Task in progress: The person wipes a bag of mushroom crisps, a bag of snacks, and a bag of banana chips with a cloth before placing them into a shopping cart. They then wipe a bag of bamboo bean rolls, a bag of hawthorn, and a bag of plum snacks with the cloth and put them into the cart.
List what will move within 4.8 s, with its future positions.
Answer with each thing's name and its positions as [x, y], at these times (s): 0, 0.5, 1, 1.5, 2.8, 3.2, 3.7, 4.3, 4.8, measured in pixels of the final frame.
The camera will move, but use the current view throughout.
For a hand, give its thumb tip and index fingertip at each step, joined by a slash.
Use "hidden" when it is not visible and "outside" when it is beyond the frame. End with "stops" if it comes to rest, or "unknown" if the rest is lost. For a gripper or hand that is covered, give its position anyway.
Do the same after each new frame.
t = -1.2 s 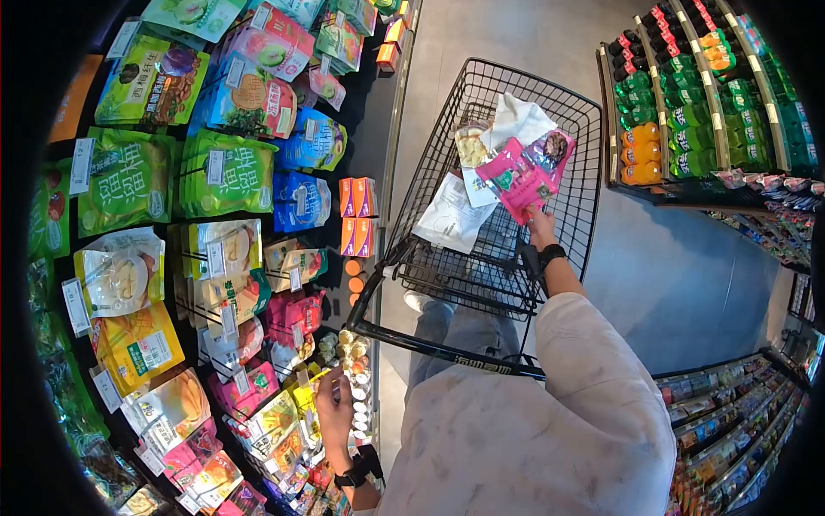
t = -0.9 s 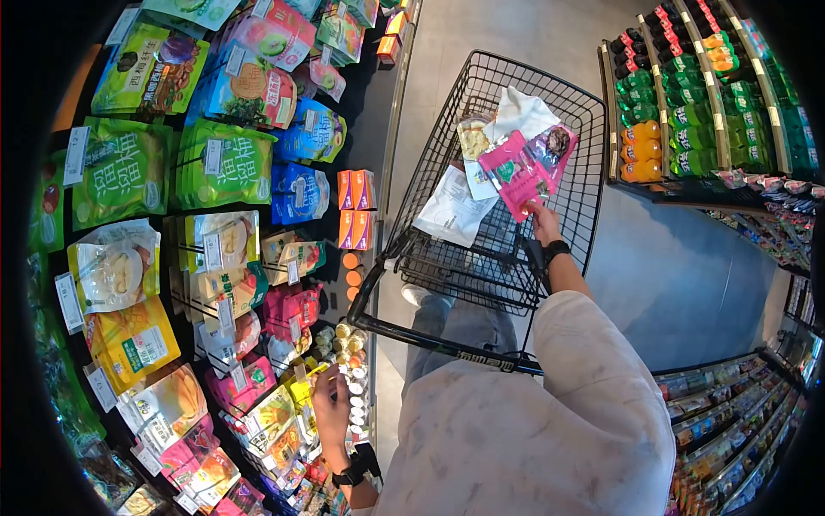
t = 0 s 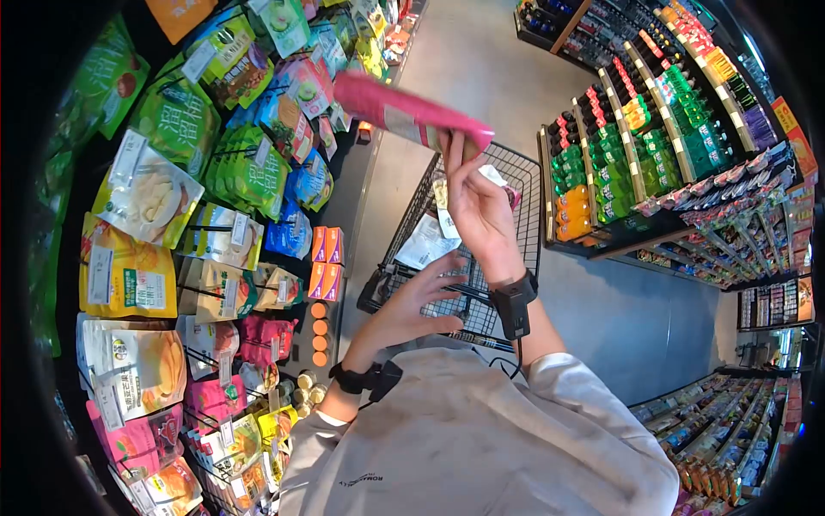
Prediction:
pink snack pouch: [410, 112] [310, 135] [273, 137] [300, 196] [276, 214] [350, 127] [327, 199] [369, 324] [319, 294]
left hand: [461, 324]/[458, 256] [450, 368]/[457, 258] [425, 350]/[425, 240] [253, 225]/[278, 195] [261, 233]/[273, 211] [324, 340]/[323, 312] [430, 362]/[444, 349] [353, 345]/[354, 315] [313, 320]/[325, 286]
right hand: [481, 159]/[460, 133] [312, 150]/[319, 108] [347, 118]/[330, 84] [392, 213]/[364, 176] [352, 211]/[323, 216] [383, 178]/[361, 174] [385, 224]/[365, 224] [427, 322]/[401, 303] [418, 417]/[371, 436]

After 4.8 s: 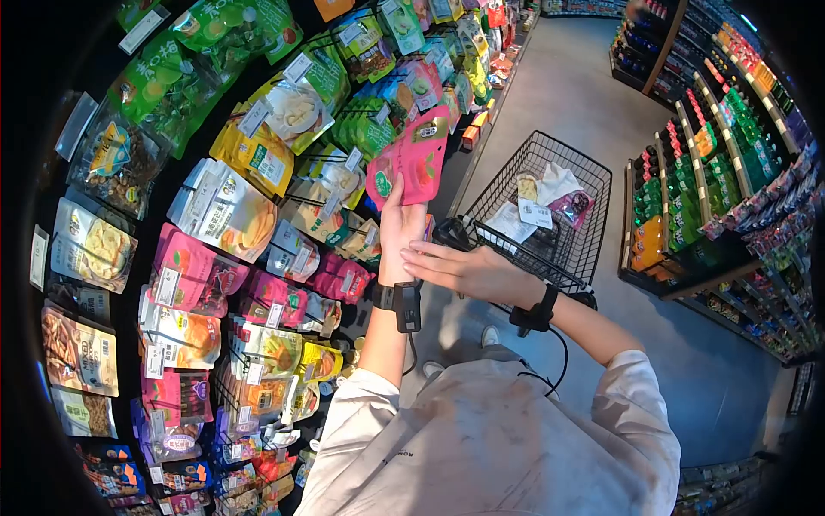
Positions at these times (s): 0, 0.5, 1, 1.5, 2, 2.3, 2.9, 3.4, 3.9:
pink snack pouch: [409, 161] [417, 169] [429, 180] [408, 255] [323, 368] [312, 399] [326, 371] [335, 368] [338, 358]
left hand: [399, 175]/[414, 161] [401, 177]/[413, 165] [424, 216]/[417, 191] [379, 280]/[358, 263] [308, 363]/[306, 356] [298, 392]/[296, 389] [313, 369]/[310, 365] [325, 362]/[323, 359] [312, 359]/[310, 351]
right hand: [453, 271]/[409, 261] [440, 293]/[405, 289] [489, 209]/[480, 188] [438, 239]/[435, 230] [312, 225]/[327, 245] [280, 224]/[299, 242] [339, 185]/[356, 206] [351, 232]/[339, 236] [332, 315]/[330, 311]

